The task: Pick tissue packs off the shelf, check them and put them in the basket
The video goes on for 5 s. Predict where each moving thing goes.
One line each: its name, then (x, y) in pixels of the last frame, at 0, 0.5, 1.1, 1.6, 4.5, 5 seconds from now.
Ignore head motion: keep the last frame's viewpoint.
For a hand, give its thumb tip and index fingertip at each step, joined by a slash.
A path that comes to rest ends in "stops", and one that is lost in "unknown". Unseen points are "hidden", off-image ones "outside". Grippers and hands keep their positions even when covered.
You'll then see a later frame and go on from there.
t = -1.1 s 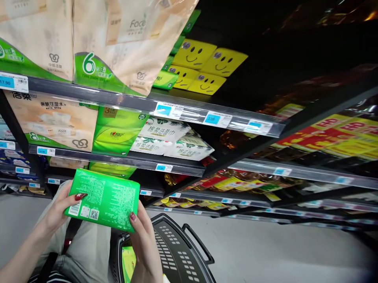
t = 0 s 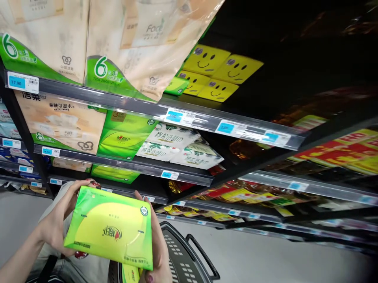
green soft tissue pack: (111, 227) (109, 214) (108, 202) (111, 206) hidden hidden
green soft tissue pack: hidden hidden hidden hidden (176, 73) (189, 62)
left hand: (78, 246)/(86, 182) (82, 222)/(89, 175) (87, 188)/(95, 180) (84, 192)/(93, 188) unknown
right hand: (153, 272)/(139, 194) (155, 256)/(139, 193) (132, 202)/(123, 192) (134, 198)/(124, 190) (168, 85)/(166, 74) (188, 70)/(190, 53)

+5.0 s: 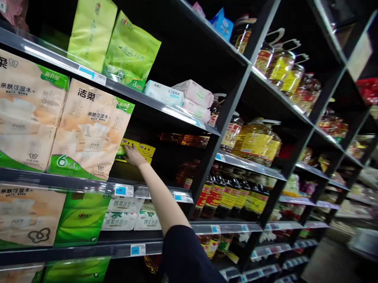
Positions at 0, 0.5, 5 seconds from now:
green soft tissue pack: (122, 152) (169, 234) hidden
right hand: (122, 156)/(121, 147) (187, 234)/(193, 217) unknown

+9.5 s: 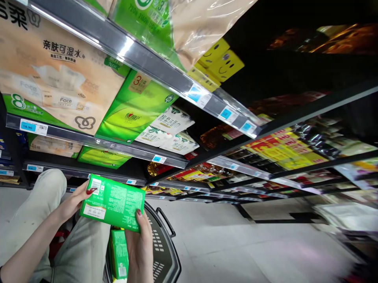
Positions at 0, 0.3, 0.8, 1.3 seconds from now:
green soft tissue pack: (113, 203) (118, 215) (110, 192) (131, 195)
left hand: (93, 189)/(101, 184) (93, 203)/(106, 185) (100, 195)/(97, 186) (107, 205)/(102, 182)
right hand: (139, 208)/(133, 197) (116, 184)/(113, 178) (142, 180)/(130, 172) (158, 195)/(149, 188)

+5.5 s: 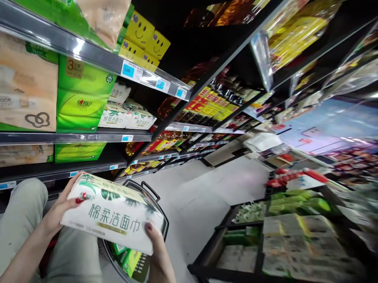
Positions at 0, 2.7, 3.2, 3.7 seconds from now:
white leaf-print face towel pack: (112, 212) (113, 226) (106, 212) (113, 211)
left hand: (83, 195)/(81, 173) (77, 217)/(82, 175) (85, 196)/(84, 180) (76, 192)/(89, 183)
right hand: (147, 220)/(141, 196) (154, 267)/(147, 203) unknown

